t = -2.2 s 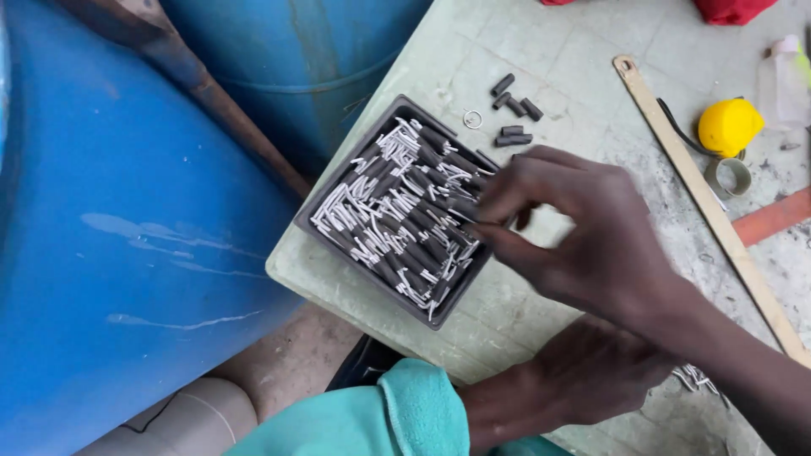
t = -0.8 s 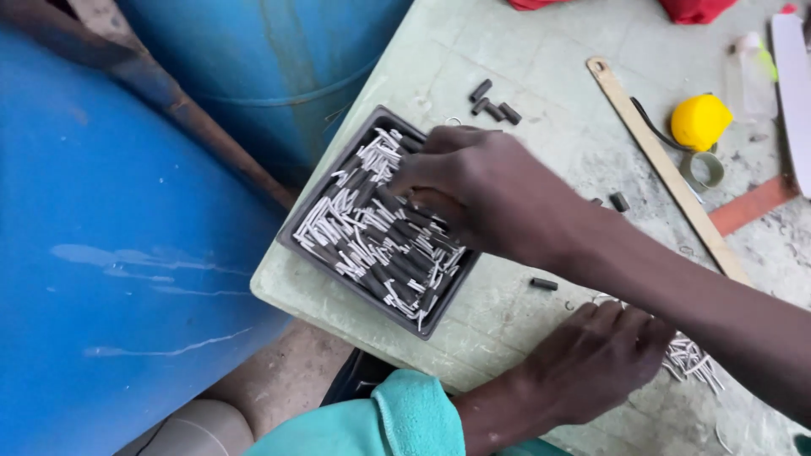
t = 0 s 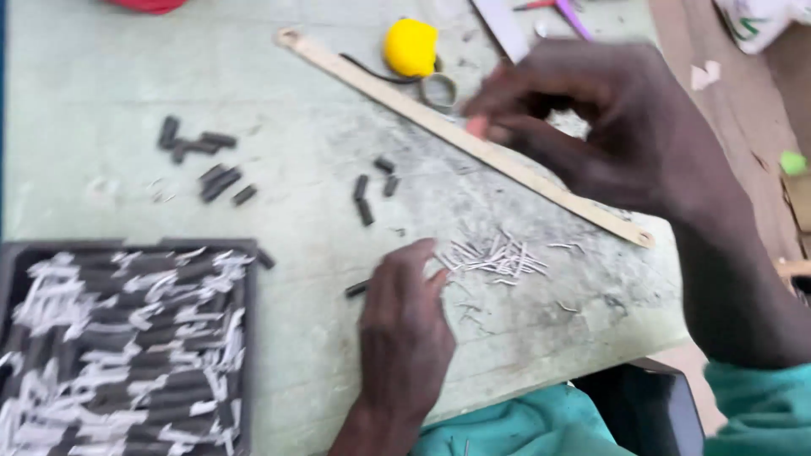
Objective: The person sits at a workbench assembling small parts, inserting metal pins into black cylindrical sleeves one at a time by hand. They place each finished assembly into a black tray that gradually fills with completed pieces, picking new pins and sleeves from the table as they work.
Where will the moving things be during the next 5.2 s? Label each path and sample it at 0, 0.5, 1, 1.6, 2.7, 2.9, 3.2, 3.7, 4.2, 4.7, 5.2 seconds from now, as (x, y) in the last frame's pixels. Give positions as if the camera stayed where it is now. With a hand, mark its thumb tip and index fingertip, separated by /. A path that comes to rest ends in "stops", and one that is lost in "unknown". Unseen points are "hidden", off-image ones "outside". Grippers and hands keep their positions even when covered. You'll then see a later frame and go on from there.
black cylindrical sleeve: (357, 289) (367, 283) (377, 278) stops
black cylindrical sleeve: (360, 187) (360, 187) (360, 187) (360, 187) (360, 187) (360, 187) (390, 168) (491, 280) (510, 297) (509, 307) (469, 284)
metal pin: (559, 246) (573, 247) (609, 225) (569, 231) (588, 206) (590, 215) (598, 231) (544, 269) (530, 288) (507, 280) (487, 273)
left hand: (438, 271)/(437, 246) (425, 257)/(412, 227) (417, 256)/(400, 228) (409, 266)/(384, 237) (377, 238)/(366, 211) (383, 199)/(364, 175) (404, 176)/(407, 164) (507, 280)/(496, 269) (527, 298)/(519, 288) (520, 307)/(508, 299) (479, 280)/(469, 275)
right hand: (476, 137)/(465, 128) (583, 248)/(582, 246) (610, 241)/(610, 236) (573, 243)/(573, 233) (586, 222)/(570, 208) (586, 236)/(572, 211) (598, 244)/(587, 235) (548, 279)/(549, 262) (534, 296)/(545, 285) (550, 311)/(556, 285) (524, 258)/(523, 247)

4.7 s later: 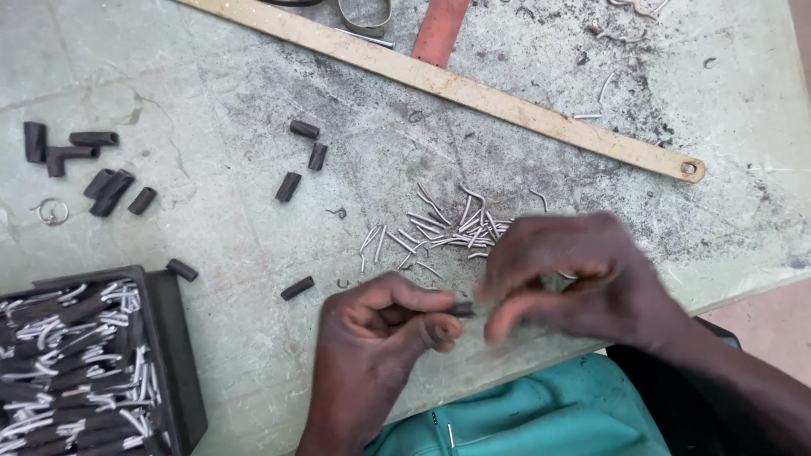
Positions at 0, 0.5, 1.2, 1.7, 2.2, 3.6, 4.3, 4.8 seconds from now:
black cylindrical sleeve: (457, 308) (410, 280) (422, 283) (441, 296) (439, 295) (435, 293) (440, 302) (451, 297)
metal pin: (443, 283) (421, 273) (437, 280) hidden hidden hidden hidden hidden
small bunch of metal pins: hidden (470, 224) (452, 280) (456, 289) (456, 291) (456, 289) (458, 300) (468, 292)
left hand: (456, 321)/(448, 305) (406, 287)/(401, 276) (418, 293)/(412, 279) (439, 306)/(431, 291) (427, 298)/(428, 286) (427, 298)/(427, 285) (434, 309)/(430, 294) (440, 304)/(435, 289)
right hand: (487, 330)/(493, 297) (479, 242)/(477, 227) (465, 290)/(467, 282) (462, 306)/(458, 296) (462, 297)/(473, 300) (484, 295)/(471, 277) (473, 308)/(495, 307) (478, 290)/(508, 293)

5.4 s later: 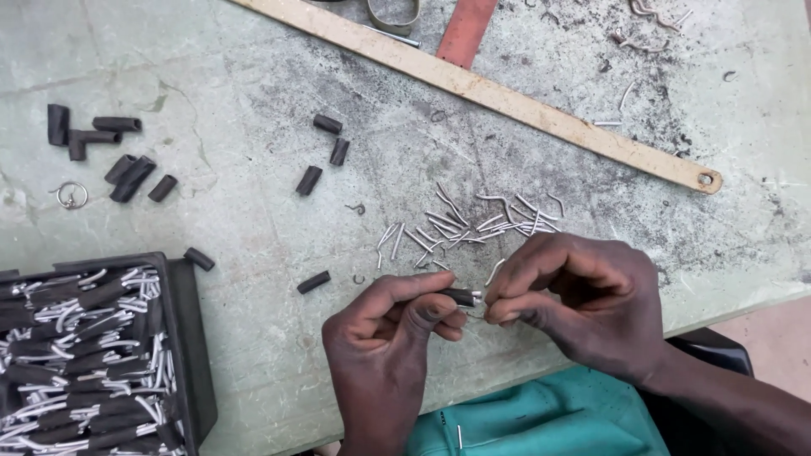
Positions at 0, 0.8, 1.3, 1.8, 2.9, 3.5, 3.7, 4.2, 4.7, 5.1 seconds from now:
black cylindrical sleeve: (459, 298) (453, 298) (433, 288) (443, 299) (475, 310) (452, 299) (439, 293) (378, 262) (417, 279) (442, 290)
small bunch of metal pins: (478, 296) (465, 301) (459, 304) (468, 313) hidden hidden (464, 301) (401, 259) (441, 276) (464, 283)
metal pin: hidden hidden hidden hidden hidden hidden hidden (454, 290) (493, 290) (467, 293)
left hand: (444, 291)/(450, 277) (456, 312)/(448, 279) (422, 290)/(423, 269) (432, 297)/(433, 284) (476, 316)/(470, 304) (452, 305)/(448, 294) (434, 293)/(424, 278) (369, 266)/(365, 251) (411, 281)/(402, 266) (435, 294)/(426, 287)
right hand: (496, 311)/(506, 294) (476, 326)/(474, 302) (512, 302)/(513, 292) (470, 338)/(501, 333) (487, 335)/(516, 302) (473, 335)/(475, 313) (518, 315)/(504, 272) (457, 312)/(459, 298) (492, 303)/(495, 274) (486, 303)/(481, 297)

